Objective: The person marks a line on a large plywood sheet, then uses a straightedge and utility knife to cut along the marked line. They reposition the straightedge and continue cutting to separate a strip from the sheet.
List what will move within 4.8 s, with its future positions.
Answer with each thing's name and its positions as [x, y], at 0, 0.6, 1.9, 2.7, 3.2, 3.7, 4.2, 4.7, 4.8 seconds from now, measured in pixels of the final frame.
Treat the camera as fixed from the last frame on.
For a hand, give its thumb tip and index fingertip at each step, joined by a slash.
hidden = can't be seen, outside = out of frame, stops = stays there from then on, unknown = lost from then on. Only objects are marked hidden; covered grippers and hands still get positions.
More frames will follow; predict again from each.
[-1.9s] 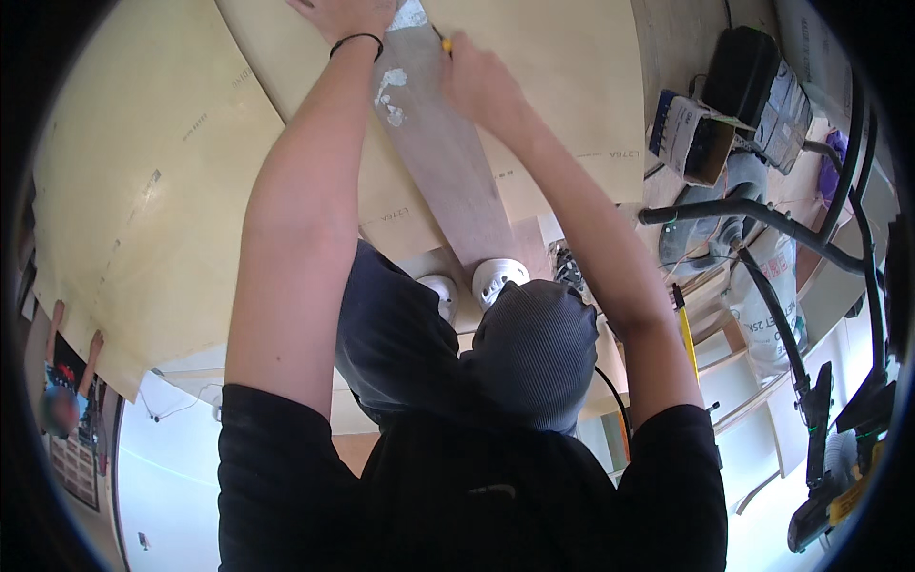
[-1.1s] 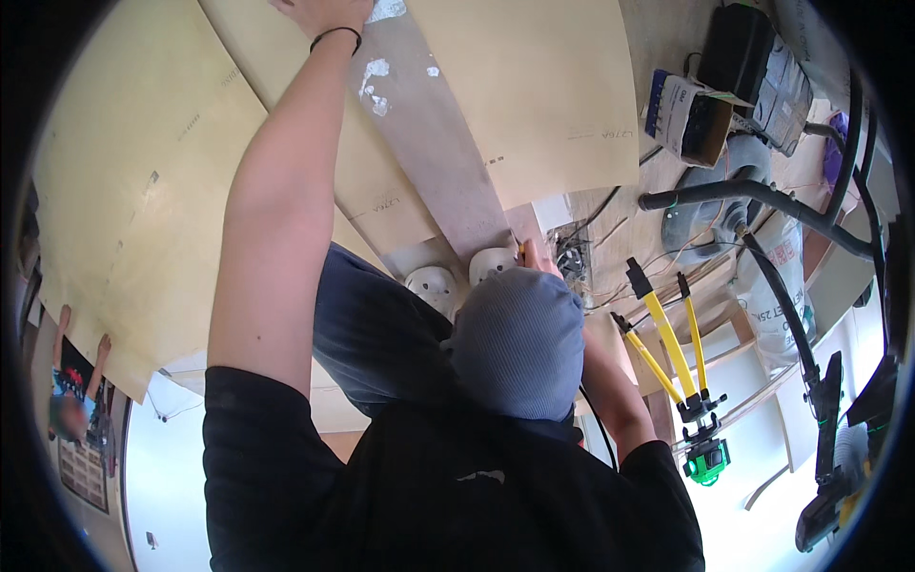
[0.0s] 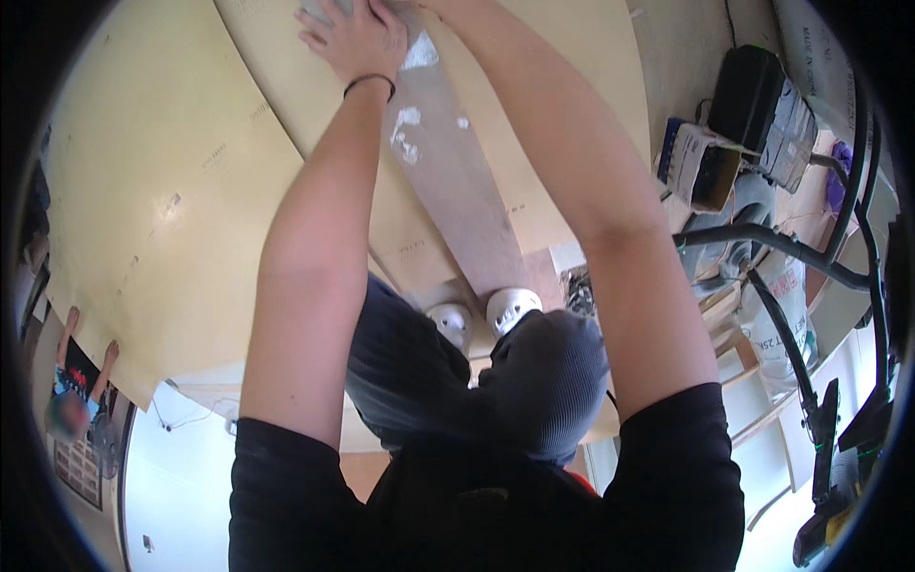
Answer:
yellow and black utility knife: [444, 53] [504, 201] outside [436, 40] [502, 163] [637, 47] [602, 12] outside outside
left hand: [380, 5]/outside outside [378, 4]/outside [378, 8]/outside [377, 3]/outside [375, 5]/outside [379, 14]/outside [391, 22]/outside [393, 23]/outside
right hand: outside [503, 209]/[514, 204] outside [433, 50]/[447, 48] [498, 169]/[514, 166] [619, 34]/[640, 40] [575, 5]/[601, 7] [409, 8]/[432, 2] [415, 9]/[435, 1]

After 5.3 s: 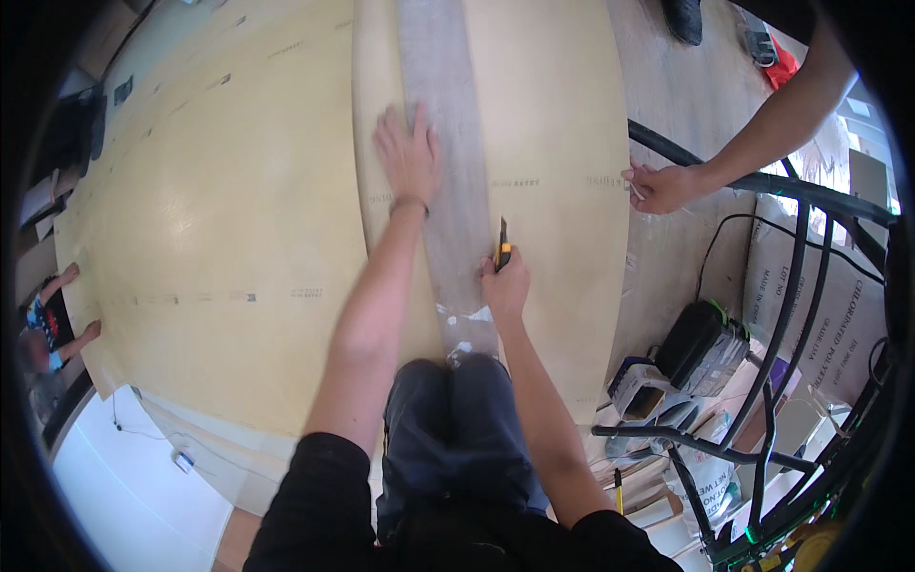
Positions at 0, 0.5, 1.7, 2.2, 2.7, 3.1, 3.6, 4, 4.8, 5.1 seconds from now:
yellow and black utility knife: [503, 256] [489, 19] outside [477, 89] [493, 265] [495, 268] outside outside [470, 12] [484, 143]
left hand: [432, 135]/[423, 107] [446, 83]/[440, 50] [451, 96]/[441, 64] [447, 90]/[435, 59] [447, 88]/[435, 56] unknown
right hand: [486, 260]/[498, 261] [479, 26]/[490, 32] outside [471, 95]/[484, 97] [489, 271]/[499, 263] [493, 276]/[504, 268] outside outside [461, 12]/[474, 22] [478, 145]/[490, 146]

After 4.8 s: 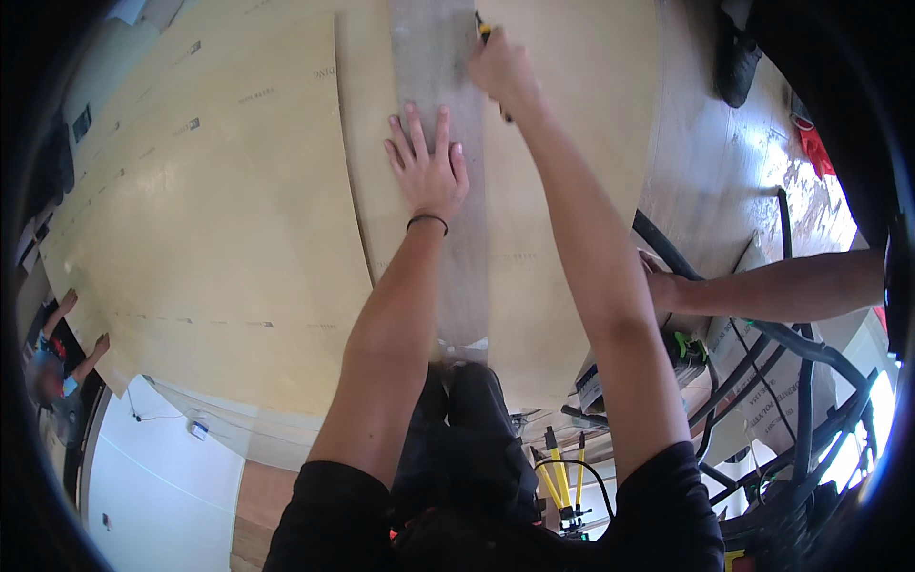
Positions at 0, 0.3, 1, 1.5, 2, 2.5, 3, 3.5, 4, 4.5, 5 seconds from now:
yellow and black utility knife: [488, 37] [489, 205] outside outside outside [486, 59] [494, 233] outside outside [484, 31] [487, 246]
right hand: [476, 40]/[491, 49] [483, 209]/[495, 206] outside outside outside [479, 71]/[492, 74] [486, 227]/[496, 229] outside outside [476, 40]/[490, 44] [482, 246]/[493, 246]

